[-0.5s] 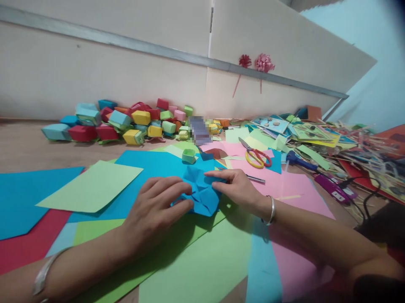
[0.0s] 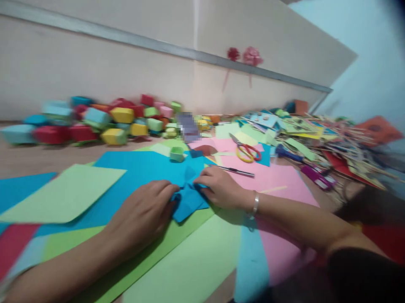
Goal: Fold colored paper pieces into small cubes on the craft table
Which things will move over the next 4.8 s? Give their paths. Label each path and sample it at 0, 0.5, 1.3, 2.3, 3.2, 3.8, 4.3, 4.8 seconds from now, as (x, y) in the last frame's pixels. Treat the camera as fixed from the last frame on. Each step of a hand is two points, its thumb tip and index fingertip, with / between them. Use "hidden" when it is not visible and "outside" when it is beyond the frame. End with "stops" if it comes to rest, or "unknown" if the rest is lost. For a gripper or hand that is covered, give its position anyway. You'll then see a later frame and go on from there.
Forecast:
folded blue origami paper: (189, 195) (188, 195) (179, 189) (179, 181) (172, 187) (171, 188) (174, 185) (170, 216)
left hand: (166, 203)/(172, 198) (168, 199)/(175, 200) (148, 205)/(147, 216) (166, 196)/(168, 196) (159, 191)/(156, 195) (144, 200)/(132, 207) (157, 193)/(164, 183) (152, 187)/(160, 196)
right hand: (195, 188)/(189, 187) (189, 183)/(192, 188) (206, 173)/(205, 175) (203, 181)/(200, 186) (178, 206)/(174, 198) (207, 196)/(213, 199) (204, 192)/(208, 196) (194, 189)/(186, 193)

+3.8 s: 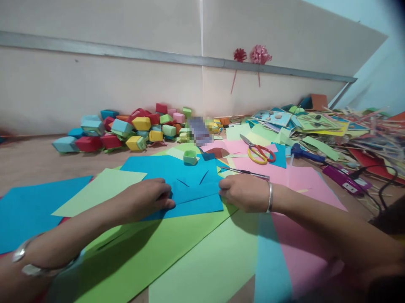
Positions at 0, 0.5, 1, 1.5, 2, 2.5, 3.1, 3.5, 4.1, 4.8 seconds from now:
folded blue origami paper: (194, 189) (197, 186) (194, 216) (200, 209) (199, 199) (198, 199) (189, 204) (188, 207) (193, 203) (202, 208)
left hand: (171, 199)/(162, 204) (182, 193)/(187, 184) (179, 188)/(185, 196) (198, 224)/(194, 217) (190, 203)/(187, 211) (186, 205)/(184, 205) (175, 216)/(172, 214) (163, 227)/(158, 233) (173, 218)/(169, 214) (189, 214)/(189, 225)
right hand: (227, 199)/(233, 202) (224, 195)/(228, 199) (216, 191)/(208, 195) (211, 208)/(215, 208) (207, 197)/(205, 194) (205, 200)/(199, 185) (198, 205)/(195, 198) (213, 210)/(220, 212) (215, 213)/(224, 212) (204, 203)/(202, 185)

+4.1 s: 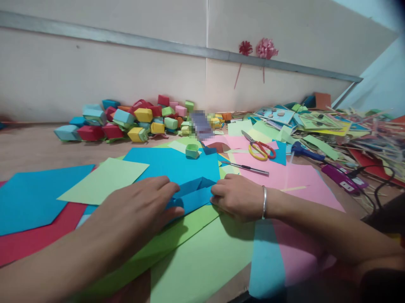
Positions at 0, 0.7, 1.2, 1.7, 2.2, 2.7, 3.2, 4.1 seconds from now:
folded blue origami paper: (192, 195) (201, 200) (205, 192) (205, 180) (199, 209) (196, 221) (198, 234) (205, 205)
left hand: (172, 208)/(168, 205) (188, 206)/(187, 215) unknown
right hand: (214, 205)/(222, 205) (203, 195)/(202, 177) (217, 183)/(209, 171) (219, 174)/(223, 172) (210, 190)/(206, 187) (207, 196)/(199, 198) (202, 205)/(200, 191) (210, 181)/(212, 185)

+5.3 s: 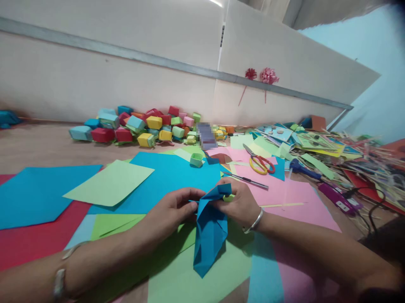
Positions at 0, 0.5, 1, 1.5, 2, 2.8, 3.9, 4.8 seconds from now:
folded blue origami paper: (211, 227) (221, 232) (210, 242) (205, 252) (210, 253) (206, 260) (197, 255) (187, 214)
left hand: (210, 197)/(207, 198) (216, 212)/(206, 217) (212, 214)/(205, 204) (199, 215)/(199, 217) (211, 217)/(204, 219) (195, 219)/(191, 231) (214, 197)/(224, 224) (200, 189)/(209, 212)
right hand: (209, 200)/(208, 203) (208, 206)/(210, 210) (210, 213)/(212, 208) (218, 217)/(212, 214) (218, 217)/(213, 222) (206, 214)/(211, 225) (208, 214)/(221, 219) (203, 198)/(211, 200)

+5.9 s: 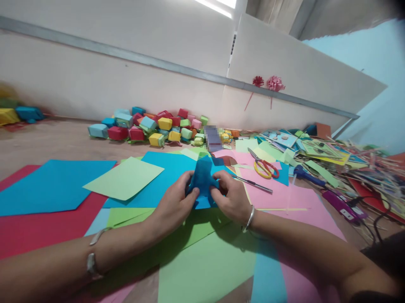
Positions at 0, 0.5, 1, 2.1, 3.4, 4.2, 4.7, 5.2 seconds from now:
folded blue origami paper: (202, 185) (201, 193) (198, 192) (205, 182) (199, 188) (202, 200) (216, 187) (214, 190)
left hand: (204, 194)/(200, 177) (203, 190)/(208, 183) (206, 190)/(204, 187) (206, 177)/(193, 170) (200, 185)/(202, 183) (199, 194)/(201, 196) (214, 197)/(206, 183) (206, 192)/(207, 187)
right hand: (212, 188)/(210, 184) (210, 197)/(207, 199) (206, 195)/(200, 194) (217, 181)/(219, 182) (210, 192)/(205, 186) (206, 197)/(205, 197) (216, 182)/(218, 184) (215, 188)/(214, 190)

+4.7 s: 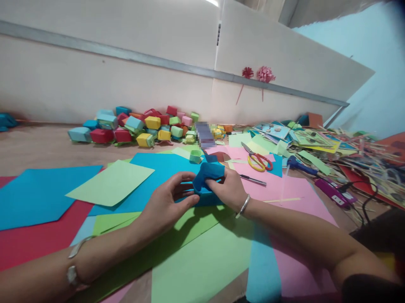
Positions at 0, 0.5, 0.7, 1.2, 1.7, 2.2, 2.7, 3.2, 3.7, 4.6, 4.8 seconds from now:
folded blue origami paper: (207, 185) (205, 188) (204, 190) (207, 195) (208, 194) (200, 204) (201, 209) (200, 208) (194, 206) stops
left hand: (204, 195)/(197, 182) (197, 191)/(198, 186) (198, 191)/(196, 185) (202, 195)/(196, 194) (202, 187)/(200, 192) (195, 201)/(195, 200) (195, 206)/(196, 205) (198, 205)/(197, 193) (194, 201)/(199, 188) (193, 199)/(204, 197) (191, 198)/(201, 197)
right hand: (208, 179)/(210, 182) (207, 186)/(206, 188) (202, 188)/(204, 191) (205, 189)/(203, 194) (201, 189)/(203, 191) (201, 204)/(202, 200) (210, 206)/(204, 204) (209, 207)/(203, 206) (201, 203)/(204, 201) (207, 200)/(199, 189) (207, 199)/(200, 191)

